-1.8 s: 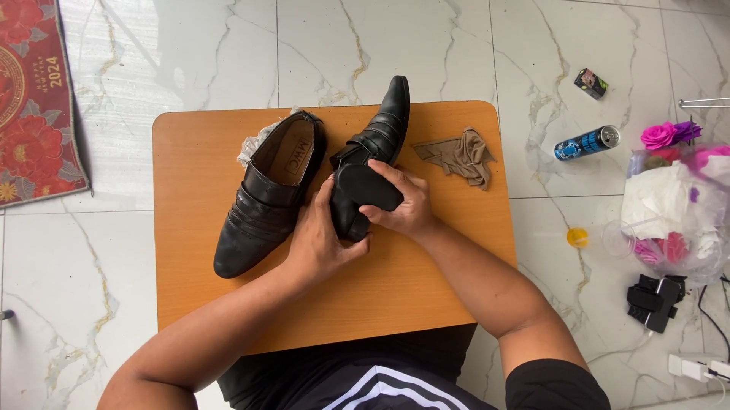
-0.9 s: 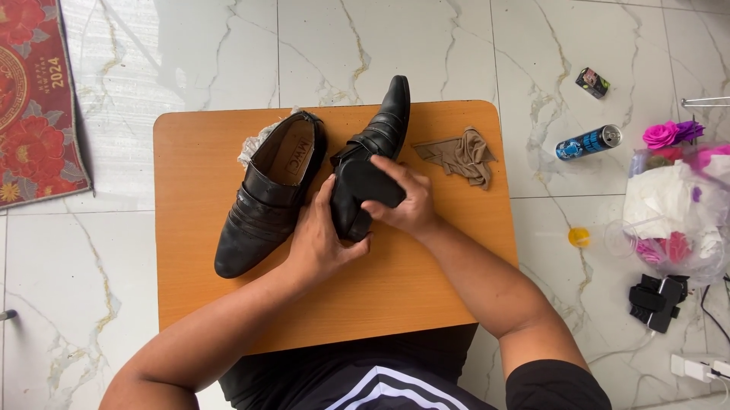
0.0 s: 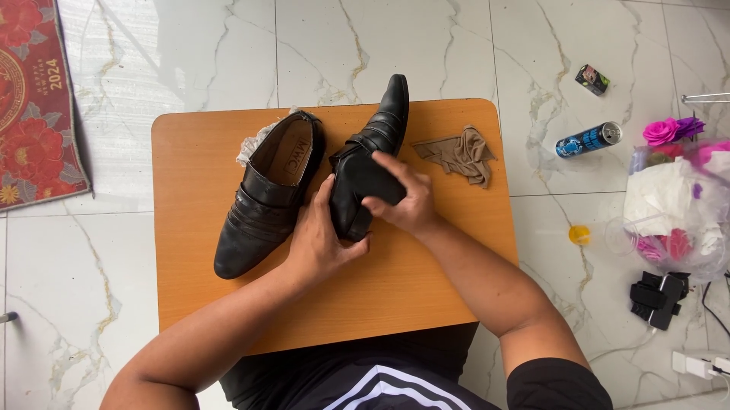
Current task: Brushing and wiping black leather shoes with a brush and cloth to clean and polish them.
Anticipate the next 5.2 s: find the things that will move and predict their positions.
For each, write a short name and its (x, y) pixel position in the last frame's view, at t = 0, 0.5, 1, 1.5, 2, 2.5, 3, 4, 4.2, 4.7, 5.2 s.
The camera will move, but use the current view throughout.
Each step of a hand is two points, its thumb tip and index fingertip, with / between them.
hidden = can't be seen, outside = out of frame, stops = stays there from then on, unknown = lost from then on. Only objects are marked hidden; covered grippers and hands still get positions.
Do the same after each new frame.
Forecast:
black leather loafer: (372, 149) (369, 156) (369, 157) (369, 158) (367, 157) (372, 149) (370, 153) (370, 157) (371, 151) (366, 154) (373, 164)
black oval shoe brush: (374, 180) (383, 164) (397, 153) (406, 145) (397, 153) (376, 179) (365, 189) (402, 147) (365, 186) (392, 162) (406, 130)
left hand: (369, 237)/(331, 175) (370, 237)/(332, 174) (369, 236)/(331, 173) (369, 236)/(331, 173) (369, 236)/(331, 173) (369, 237)/(331, 174) (370, 233)/(332, 174) (370, 235)/(331, 172) (371, 233)/(332, 174) (369, 240)/(371, 202) (370, 233)/(377, 205)
right hand: (359, 202)/(376, 154) (371, 182)/(387, 140) (386, 169)/(402, 132) (399, 155)/(413, 119) (386, 168)/(404, 126) (359, 198)/(378, 152) (352, 210)/(369, 159) (391, 163)/(408, 124) (354, 208)/(372, 158) (383, 181)/(400, 135) (406, 134)/(414, 111)

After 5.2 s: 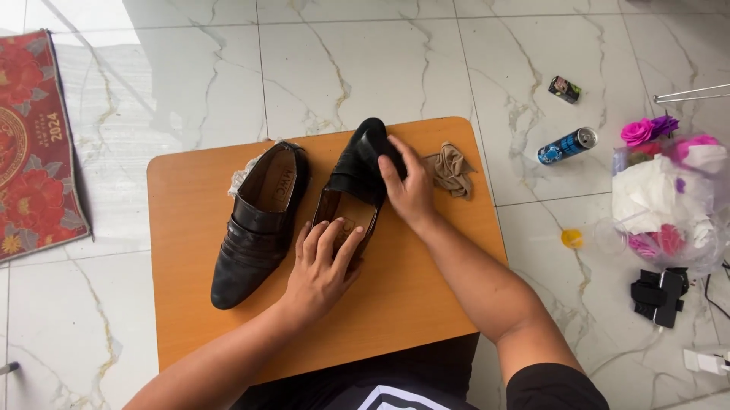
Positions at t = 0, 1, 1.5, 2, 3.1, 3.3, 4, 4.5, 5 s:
black oval shoe brush: (382, 155) (370, 166) (358, 189) (356, 191) (363, 184) (357, 200) (359, 188) (366, 178) (357, 192)
left hand: (357, 255)/(360, 227) (353, 254)/(341, 232) stops
right hand: (382, 158)/(388, 137) (377, 171)/(367, 147) (368, 204)/(354, 171) (366, 211)/(354, 174) (368, 198)/(359, 163) (366, 210)/(353, 173) (372, 205)/(355, 168) (369, 190)/(360, 155) (362, 209)/(354, 172)

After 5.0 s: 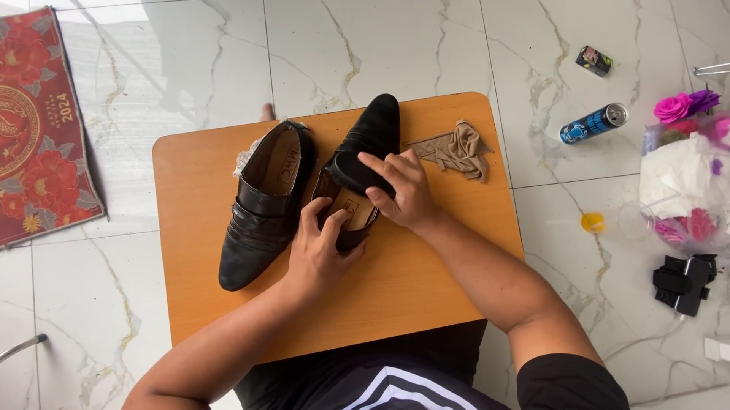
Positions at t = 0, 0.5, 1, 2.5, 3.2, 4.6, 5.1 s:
black oval shoe brush: (363, 174) (373, 153) (359, 180) (355, 190) (364, 169) (361, 193) (349, 215)
right hand: (368, 192)/(359, 153) (379, 160)/(373, 128) (362, 203)/(353, 162) (359, 211)/(350, 166) (369, 183)/(358, 146) (371, 218)/(353, 174) (358, 242)/(341, 196)

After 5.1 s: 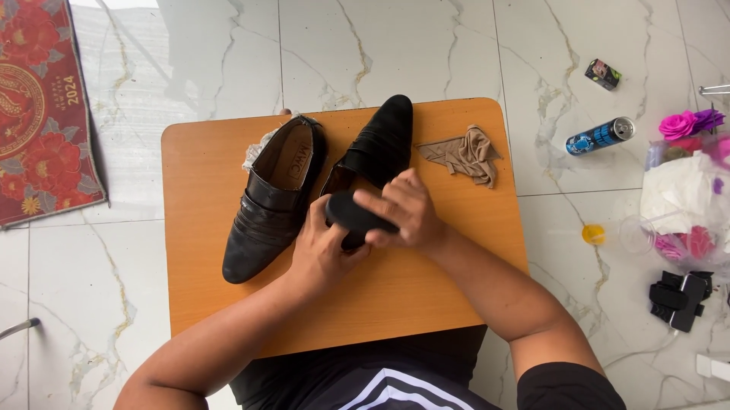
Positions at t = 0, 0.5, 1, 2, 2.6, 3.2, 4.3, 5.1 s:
black oval shoe brush: (360, 214) (369, 196) (361, 222) (362, 219) (368, 192) (362, 194) (367, 194) (368, 190)
right hand: (368, 242)/(353, 194) (369, 222)/(362, 177) (369, 250)/(352, 202) (370, 248)/(354, 200) (376, 217)/(362, 172) (366, 219)/(355, 175) (375, 219)/(361, 176) (374, 214)/(363, 171)

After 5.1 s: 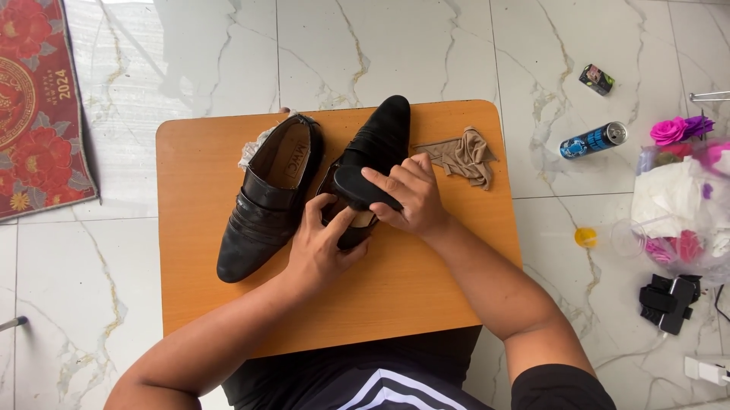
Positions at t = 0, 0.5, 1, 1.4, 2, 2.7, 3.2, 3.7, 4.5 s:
black oval shoe brush: (367, 189) (357, 216) (362, 208) (366, 199) (353, 225) (355, 222) (400, 132) (377, 160) (389, 162)
left hand: (365, 239)/(355, 211) (364, 239)/(350, 215) (364, 235)/(348, 219) (365, 239)/(354, 213) (366, 239)/(355, 215) (364, 239)/(351, 219) (363, 239)/(355, 196) (365, 235)/(336, 193) (358, 240)/(345, 208)
right hand: (373, 212)/(362, 170) (367, 246)/(350, 199) (372, 235)/(355, 190) (374, 225)/(357, 182) (363, 255)/(344, 209) (362, 252)/(345, 205) (399, 145)/(404, 113) (373, 185)/(380, 142) (386, 178)/(389, 155)

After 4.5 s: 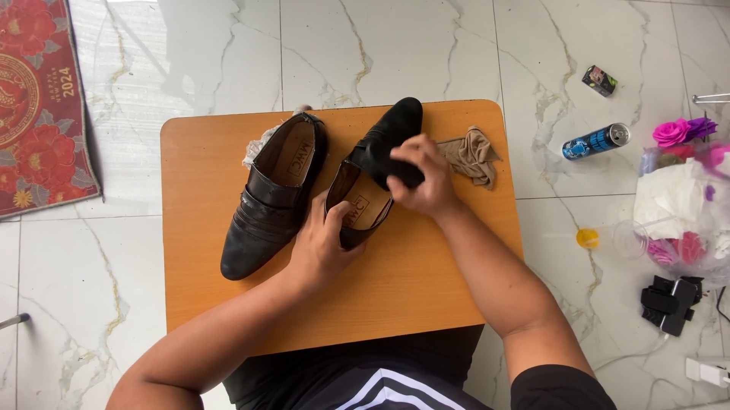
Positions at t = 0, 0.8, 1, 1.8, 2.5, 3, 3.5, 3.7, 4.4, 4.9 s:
black leather loafer: (371, 170) (371, 169) (372, 170) (375, 170) (370, 172) (373, 165) (366, 164) (369, 164) (357, 160) (357, 161)
black oval shoe brush: (392, 162) (395, 138) (406, 130) (428, 111) (423, 126) (377, 190) (402, 133) (401, 132) (390, 142) (387, 143)
left hand: (361, 239)/(348, 207) (360, 242)/(345, 208) (360, 241)/(345, 209) (365, 238)/(329, 201) (359, 226)/(326, 195) (361, 225)/(328, 194) (368, 236)/(336, 209) (366, 234)/(348, 212) (360, 227)/(344, 222) (331, 217)/(315, 190)
right hand: (389, 178)/(393, 155) (384, 153)/(407, 131) (400, 141)/(413, 116) (432, 124)/(442, 98) (428, 134)/(431, 113) (376, 212)/(376, 186) (404, 141)/(413, 112) (401, 140)/(409, 114) (395, 159)/(399, 127) (391, 155)/(392, 128)

